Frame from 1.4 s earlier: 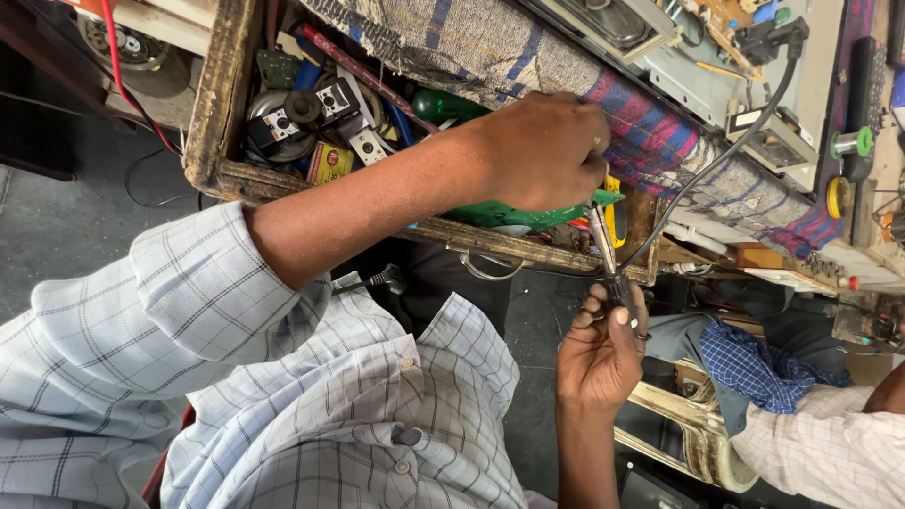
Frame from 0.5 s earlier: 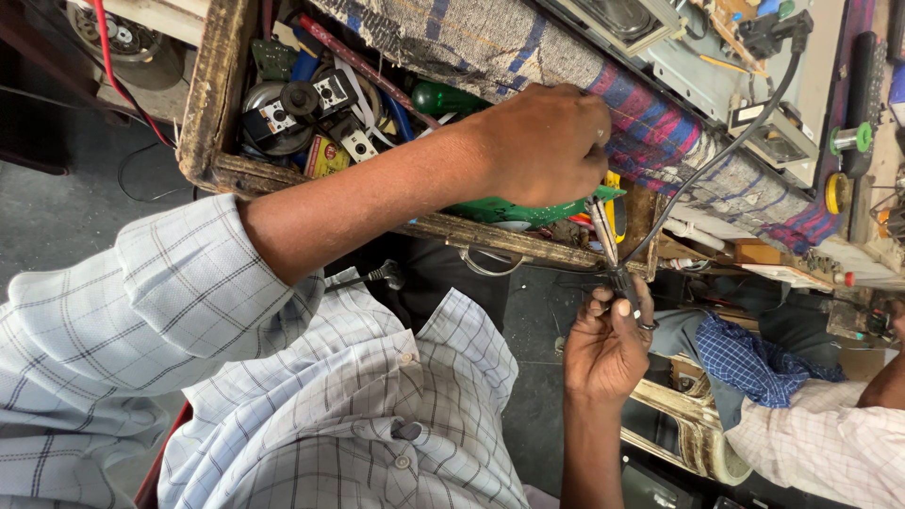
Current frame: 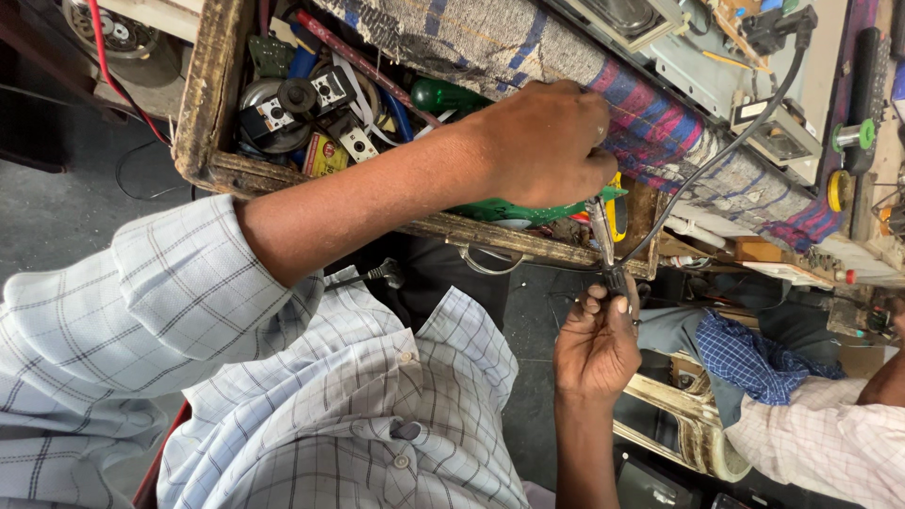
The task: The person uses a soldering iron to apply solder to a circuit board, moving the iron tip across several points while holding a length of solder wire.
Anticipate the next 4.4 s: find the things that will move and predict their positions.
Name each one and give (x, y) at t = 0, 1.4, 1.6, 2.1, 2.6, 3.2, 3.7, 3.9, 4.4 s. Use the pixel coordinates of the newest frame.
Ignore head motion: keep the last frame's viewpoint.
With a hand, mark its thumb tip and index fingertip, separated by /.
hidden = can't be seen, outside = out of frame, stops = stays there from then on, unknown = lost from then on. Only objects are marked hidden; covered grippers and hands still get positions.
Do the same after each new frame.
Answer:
soldering iron with black handle: (612, 266) (628, 263) (631, 264) (623, 278) (628, 265) (626, 263) (626, 273) (623, 273) (621, 261)
left hand: (605, 160)/(568, 149) (601, 153)/(579, 140) (599, 155)/(578, 145) (595, 153)/(574, 144) (601, 148)/(588, 139) (604, 145)/(574, 138) (593, 141)/(582, 141) (598, 151)/(582, 146) (608, 144)/(597, 149)
right hand: (621, 304)/(625, 275) (639, 299)/(652, 274) (641, 307)/(662, 281) (622, 325)/(652, 307) (640, 304)/(653, 277) (635, 305)/(654, 277) (627, 319)/(656, 296) (621, 322)/(654, 301) (631, 302)/(644, 272)

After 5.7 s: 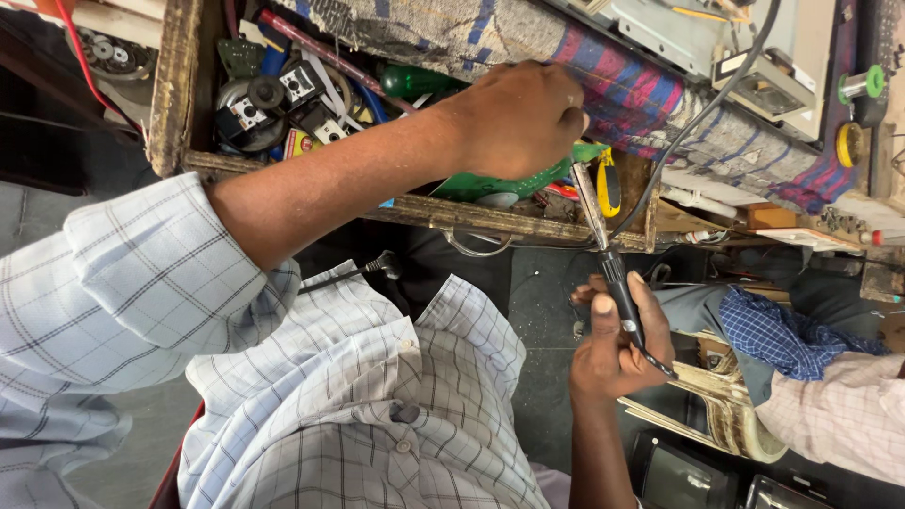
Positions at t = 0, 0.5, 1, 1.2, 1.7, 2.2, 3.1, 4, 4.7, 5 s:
soldering iron with black handle: (607, 252) (611, 238) (613, 247) (597, 249) (580, 259) (665, 295) (619, 227) stops
green circuit board: (512, 184) (516, 178) (512, 179) (510, 181) (516, 181) (611, 204) (613, 211) (612, 227) (586, 227) (586, 229)
small red-handled screwdriver: hidden hidden hidden hidden hidden hidden (540, 232) hidden (597, 265) (595, 236)
left hand: (576, 115)/(557, 125) (581, 119)/(568, 121) (584, 125)/(550, 126) (591, 120)/(552, 115) (581, 131)/(558, 133) (610, 161)/(591, 166) (541, 246)/(585, 230) (622, 266)/(642, 239) (612, 282)/(618, 248) (616, 255)/(616, 242)
right hand: (603, 302)/(633, 277) (626, 278)/(630, 247) (614, 297)/(642, 270) (593, 293)/(618, 271) (569, 300)/(599, 285) (639, 320)/(663, 305) (586, 265)/(621, 256) (593, 270)/(628, 260) stops

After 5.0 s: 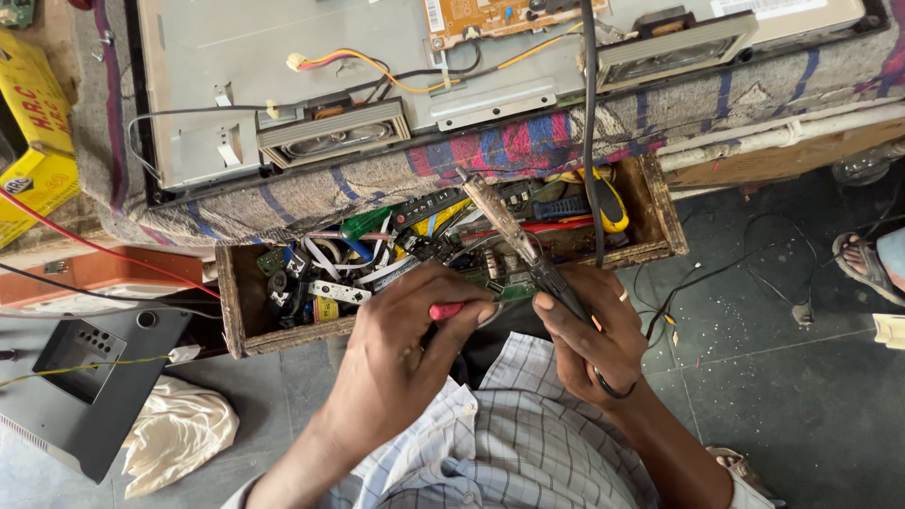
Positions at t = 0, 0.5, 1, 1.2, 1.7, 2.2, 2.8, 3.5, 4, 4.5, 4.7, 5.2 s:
soldering iron with black handle: (539, 264) (539, 268) (541, 268) (547, 264) (620, 284) (633, 278) (703, 305) (669, 304) (600, 336) (492, 360) (471, 362) (492, 358)
green circuit board: (492, 283) (493, 282) (493, 282) (497, 279) (486, 232) (488, 224) (445, 228) stops
small red-handled screwdriver: (450, 310) (432, 312) (440, 316) (452, 325) (435, 218) (428, 194) (370, 367) (502, 382) (526, 397) (488, 388) (472, 398) (480, 398)
left hand: (482, 314)/(480, 302) (468, 303)/(455, 302) (482, 313)/(468, 306) (489, 325)/(481, 304) (474, 221)/(472, 215) (468, 198)/(450, 192) (413, 359)/(420, 358) (526, 389)/(527, 392) (564, 435)/(559, 376) (535, 398)/(543, 396) (521, 395)/(522, 395) (530, 395)/(529, 398)
right hand: (541, 305)/(537, 296) (546, 309)/(542, 298) (547, 311)/(540, 297) (550, 306)/(546, 292) (631, 344)/(651, 309) (688, 347)/(679, 282) (746, 306)/(717, 328) (708, 316)/(690, 315) (647, 363)/(610, 342) (547, 403)/(540, 361) (535, 418)/(522, 330) (615, 227)/(600, 212)

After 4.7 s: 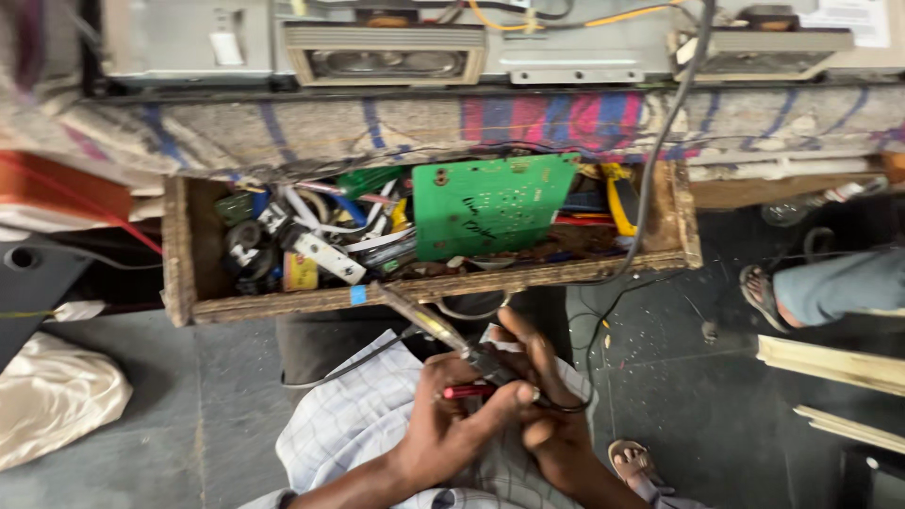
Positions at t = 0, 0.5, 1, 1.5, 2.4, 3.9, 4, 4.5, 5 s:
soldering iron with black handle: (471, 353) (495, 353) (552, 365) (573, 373) (601, 326) (589, 324) (586, 322) (595, 323) (601, 324)
small red-handled screwdriver: (467, 392) (478, 393) (512, 402) (527, 402) (568, 347) (566, 357) (566, 350) (586, 346) (589, 341)
metal file with blue-black handle: (567, 201) (567, 201) (576, 217) (593, 181) (702, 355) (733, 335) (727, 335) (691, 350) (666, 326)
left hand: (523, 396)/(521, 395) (535, 398)/(530, 399) (559, 422)/(542, 411) (572, 427)/(543, 415) (608, 354)/(584, 351) (611, 348)/(587, 349) (608, 345)/(582, 347) (597, 343)/(575, 352) (616, 353)/(582, 351)
right hand: (540, 425)/(528, 326) (660, 235)/(648, 216) (612, 229)/(607, 209) (635, 205)/(632, 176) (706, 375)/(724, 342) (737, 352)/(742, 321) (731, 353)/(735, 321) (695, 366)/(705, 332) (674, 338)/(676, 303)

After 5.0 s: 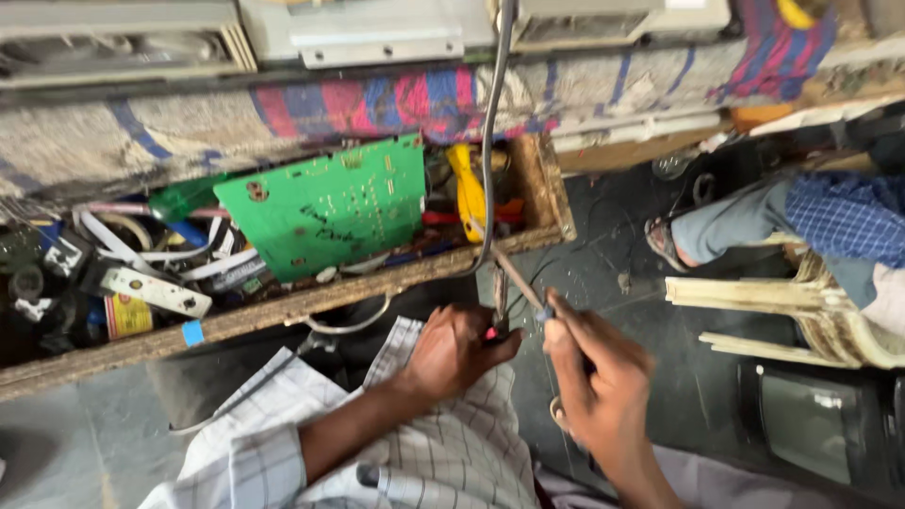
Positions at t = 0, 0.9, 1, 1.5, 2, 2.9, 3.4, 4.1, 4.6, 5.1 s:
soldering iron with black handle: (501, 314) (485, 287) (486, 288) (488, 276) (488, 285) (489, 282) (490, 286) (484, 282) stops
small red-handled screwdriver: (492, 334) (477, 304) stops
metal file with blue-black handle: (544, 314) (538, 287) (547, 320) (536, 274) (544, 313) (516, 281) (514, 298) (523, 310) (526, 310) (566, 242)
left hand: (518, 342)/(488, 345) (500, 307)/(475, 301) (498, 305)/(483, 281) (496, 295)/(477, 277) (497, 299)/(477, 284) (492, 300)/(478, 289) (499, 304)/(476, 298) (491, 295)/(473, 289) stops
right hand: (555, 323)/(553, 287) (548, 304)/(548, 267) (558, 329)/(559, 293) (540, 290)/(544, 258) (555, 328)/(558, 289) (525, 303)/(530, 264) (522, 310)/(529, 271) (530, 323)/(537, 282) (532, 326)/(541, 285) (586, 263)/(593, 226)

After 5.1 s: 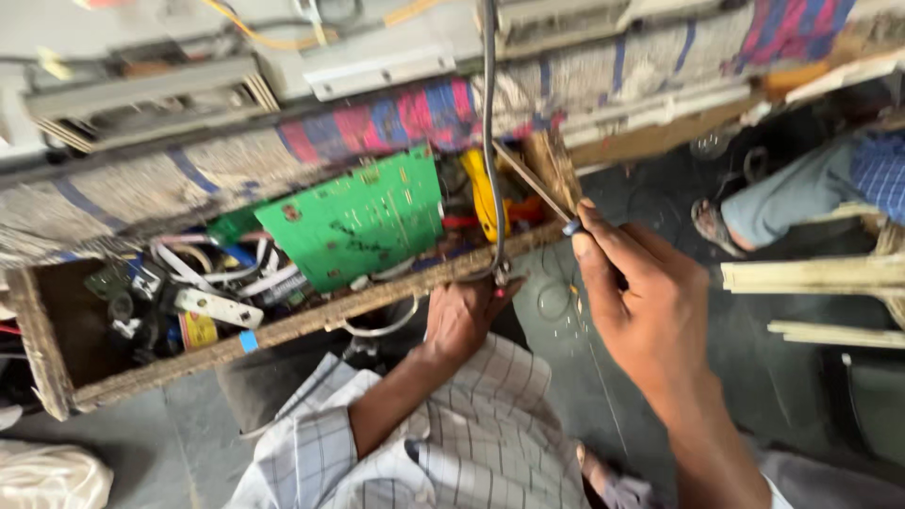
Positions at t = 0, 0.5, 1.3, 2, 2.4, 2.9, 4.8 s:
soldering iron with black handle: (502, 276) (530, 317) outside outside outside outside (787, 140)
green circuit board: (356, 219) (356, 219) (356, 219) (356, 219) (356, 219) (356, 219) (374, 215)
small red-handled screwdriver: (501, 293) (526, 345) (479, 356) (109, 314) (131, 313) (137, 311) (306, 217)
metal file with blue-black handle: (571, 226) (522, 193) stops
left hand: (517, 288)/(496, 282) (562, 354)/(511, 359) (544, 375)/(534, 362) (146, 292)/(157, 297) (169, 284)/(182, 290) (176, 285)/(188, 288) (327, 202)/(312, 166)
right hand: (583, 241)/(585, 205) (615, 342)/(604, 327) outside outside outside outside (823, 175)/(828, 169)

